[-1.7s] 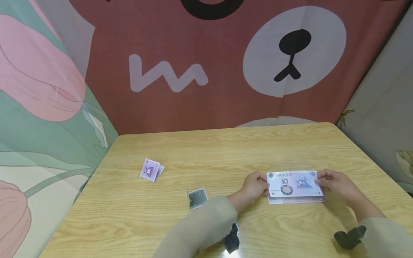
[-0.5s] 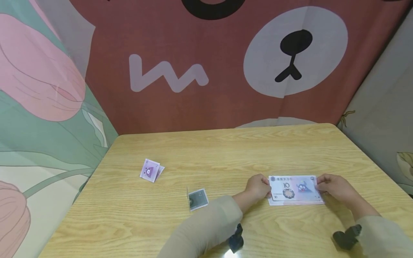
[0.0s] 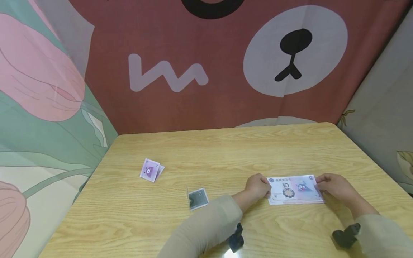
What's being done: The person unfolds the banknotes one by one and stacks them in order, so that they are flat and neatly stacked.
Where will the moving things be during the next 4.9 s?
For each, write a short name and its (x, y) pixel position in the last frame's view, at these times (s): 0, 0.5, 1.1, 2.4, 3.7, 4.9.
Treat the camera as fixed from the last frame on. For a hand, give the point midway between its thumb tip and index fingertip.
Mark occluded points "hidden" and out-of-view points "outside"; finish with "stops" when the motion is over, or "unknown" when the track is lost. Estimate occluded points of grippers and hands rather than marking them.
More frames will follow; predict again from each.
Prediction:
left hand: (270, 188) (272, 187) (266, 178) (210, 165) (152, 164) (140, 167)
right hand: (319, 185) (319, 183) (299, 175) (233, 163) (192, 158) (169, 165)

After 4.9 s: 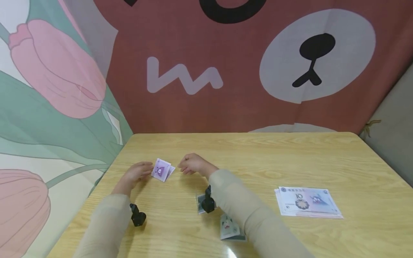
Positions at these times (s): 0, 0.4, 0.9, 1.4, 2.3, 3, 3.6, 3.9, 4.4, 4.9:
purple 5 banknote: (163, 170) (163, 170) (170, 174) (180, 173) (193, 164) (209, 168) (226, 166) (233, 165) (244, 171) (259, 179)
left hand: (153, 166) (158, 167) (166, 169) (176, 167) (183, 169) (192, 170) (211, 172) (215, 170) (225, 172) (238, 177)
right hand: (180, 167) (180, 167) (182, 168) (185, 166) (200, 156) (224, 155) (244, 154) (252, 156) (267, 166) (283, 177)

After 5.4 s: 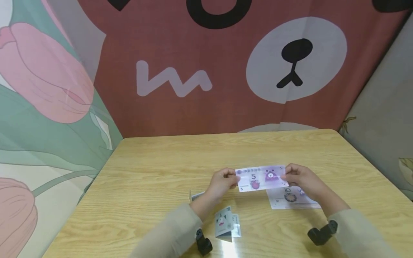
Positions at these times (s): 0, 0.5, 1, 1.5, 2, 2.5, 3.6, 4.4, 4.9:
purple 5 banknote: (261, 178) (278, 182) (290, 184) (294, 188) stops
left hand: (241, 177) (257, 178) (269, 184) (273, 187) (275, 190) (273, 191) (274, 188) (265, 175) (248, 175)
right hand: (285, 177) (303, 184) (313, 183) (319, 187) (320, 189) (320, 190) (320, 187) (294, 179) (270, 183)

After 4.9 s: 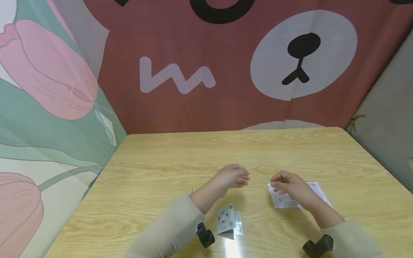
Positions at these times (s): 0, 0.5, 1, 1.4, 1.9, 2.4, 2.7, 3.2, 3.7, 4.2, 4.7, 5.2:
pale green 2 banknote: (228, 221) (228, 221) (228, 221) (228, 221) (225, 218) (225, 217) (224, 217) (226, 214) (226, 209) (232, 203) (240, 197) (252, 195)
left hand: (251, 174) (232, 182) (217, 196) (214, 204) (209, 216) (209, 214) (212, 212) (217, 211) (215, 212) (216, 205) (220, 198) (233, 194)
right hand: (273, 182) (256, 190) (246, 199) (239, 204) (233, 209) (232, 211) (232, 210) (234, 205) (243, 199) (254, 196) (266, 196) (278, 195)

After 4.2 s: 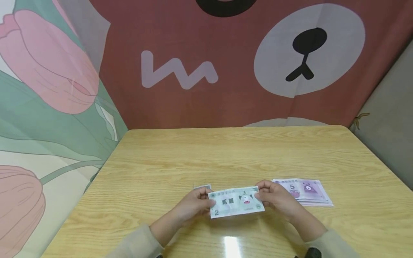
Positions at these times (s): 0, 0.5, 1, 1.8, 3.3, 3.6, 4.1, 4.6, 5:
pale green 2 banknote: (236, 202) (244, 197) (256, 195) (281, 189) (305, 188) (304, 189) (301, 189) (300, 189) (297, 188)
left hand: (218, 202) (222, 195) (234, 191) (260, 185) (283, 186) (282, 187) (280, 188) (280, 187) (278, 186)
right hand: (256, 194) (268, 194) (280, 193) (306, 185) (330, 186) (329, 187) (328, 189) stops

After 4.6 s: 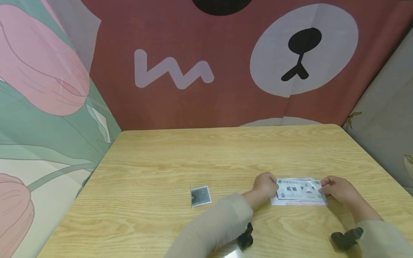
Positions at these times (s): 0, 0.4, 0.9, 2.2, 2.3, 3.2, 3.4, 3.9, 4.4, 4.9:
left hand: (278, 187) (275, 185) (272, 183) (237, 174) (234, 173) (192, 177) (185, 179) (180, 189) stops
right hand: (323, 188) (322, 188) (324, 185) (271, 182) (266, 182) (232, 192) (223, 194) (205, 192) (193, 189) (198, 192)

